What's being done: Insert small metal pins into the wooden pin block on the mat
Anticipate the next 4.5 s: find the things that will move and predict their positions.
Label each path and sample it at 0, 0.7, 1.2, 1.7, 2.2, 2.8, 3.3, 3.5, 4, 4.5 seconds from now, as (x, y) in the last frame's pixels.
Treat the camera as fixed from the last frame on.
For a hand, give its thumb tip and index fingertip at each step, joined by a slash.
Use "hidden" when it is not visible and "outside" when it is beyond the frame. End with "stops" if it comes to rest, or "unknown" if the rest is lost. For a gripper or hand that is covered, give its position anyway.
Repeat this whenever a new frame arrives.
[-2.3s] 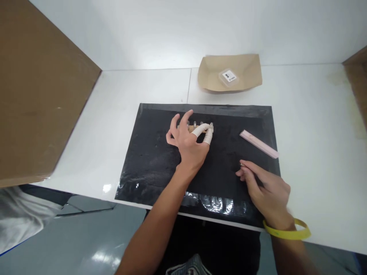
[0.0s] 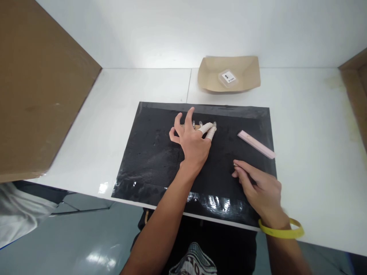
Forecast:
slim metal rod tool: (235, 165) (235, 165) (235, 165) (235, 165) (236, 165) (244, 167) (247, 233) (243, 256) (199, 231) (229, 236)
left hand: (209, 127)/(211, 126) (208, 128)/(208, 124) (207, 127)/(207, 121) (205, 127)/(204, 120) (205, 133)/(198, 117) (113, 148)/(169, 122) (62, 230)/(172, 139) (52, 236)/(173, 142) (187, 187)/(193, 139) (180, 177)/(163, 131)
right hand: (238, 169)/(232, 162) (237, 168)/(232, 162) (238, 168)/(232, 162) (237, 168)/(233, 163) (238, 167)/(234, 161) (244, 171)/(240, 164) (237, 221)/(234, 223) (239, 238)/(229, 238) (210, 229)/(197, 227) (239, 224)/(226, 221)

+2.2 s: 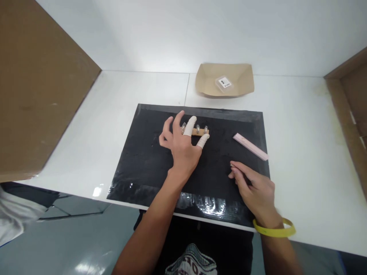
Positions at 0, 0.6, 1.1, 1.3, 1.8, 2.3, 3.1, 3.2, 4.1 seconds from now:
slim metal rod tool: (232, 166) (239, 168) (241, 229) (237, 250) (195, 229) (225, 234) (162, 165) (156, 161) (160, 160)
left hand: (202, 135)/(195, 119) (113, 147)/(167, 123) (65, 221)/(171, 139) (56, 227)/(172, 141) (184, 183)/(190, 139) (177, 176)/(161, 132) outside unknown
right hand: (234, 168)/(229, 163) (239, 172)/(236, 165) (232, 219)/(228, 218) (233, 235)/(224, 234) (206, 227)/(193, 225) (234, 222)/(221, 220) (166, 167)/(164, 164) (160, 163)/(158, 161) (163, 160)/(158, 157)

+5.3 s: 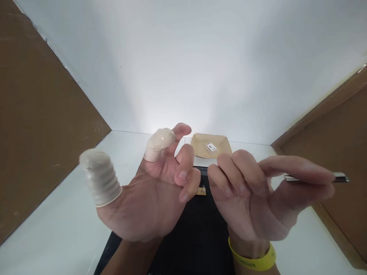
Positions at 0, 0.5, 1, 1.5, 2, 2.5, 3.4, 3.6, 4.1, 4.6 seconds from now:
slim metal rod tool: (317, 179) (311, 176) (305, 172) (306, 173) (296, 171) (275, 168) (283, 169) (287, 170) (289, 168) (290, 168)
left hand: (82, 138)/(179, 141) (87, 147)/(181, 143) (88, 149)/(186, 143) (116, 145)/(186, 152) unknown

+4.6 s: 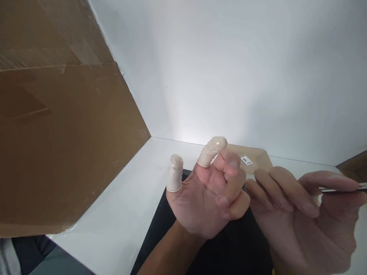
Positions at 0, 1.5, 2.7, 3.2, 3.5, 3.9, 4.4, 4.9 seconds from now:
slim metal rod tool: (344, 191) outside (220, 259) outside outside outside outside outside
left hand: (168, 150)/(225, 144) (294, 256)/(314, 168) (216, 208)/(215, 187) (215, 205)/(215, 190) (215, 205)/(215, 194) (215, 202)/(215, 199) (215, 201)/(217, 199) (214, 201)/(218, 201)
right hand: outside/(352, 190) outside (223, 261)/(215, 257) outside outside outside outside outside

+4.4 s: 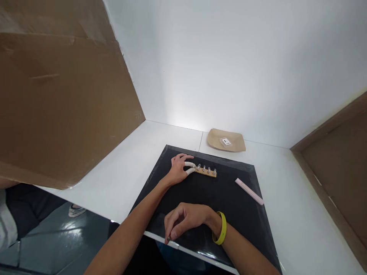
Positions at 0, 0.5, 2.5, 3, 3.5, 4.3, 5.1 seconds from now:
small metal pin with clear tip: (194, 167) (196, 168) (202, 204) (204, 208) (207, 212) (180, 188) (192, 151)
slim metal rod tool: (167, 241) (170, 240) hidden (211, 236) (220, 198) (227, 169) (237, 202)
left hand: (194, 169)/(196, 168) (193, 168)/(196, 169) (200, 204)/(204, 204) (202, 208)/(205, 209) (205, 211)/(209, 213) (176, 188)/(178, 189) (189, 153)/(190, 152)
right hand: (173, 243)/(168, 244) (174, 240)/(169, 243) outside/(209, 266) (220, 250)/(211, 251) unknown

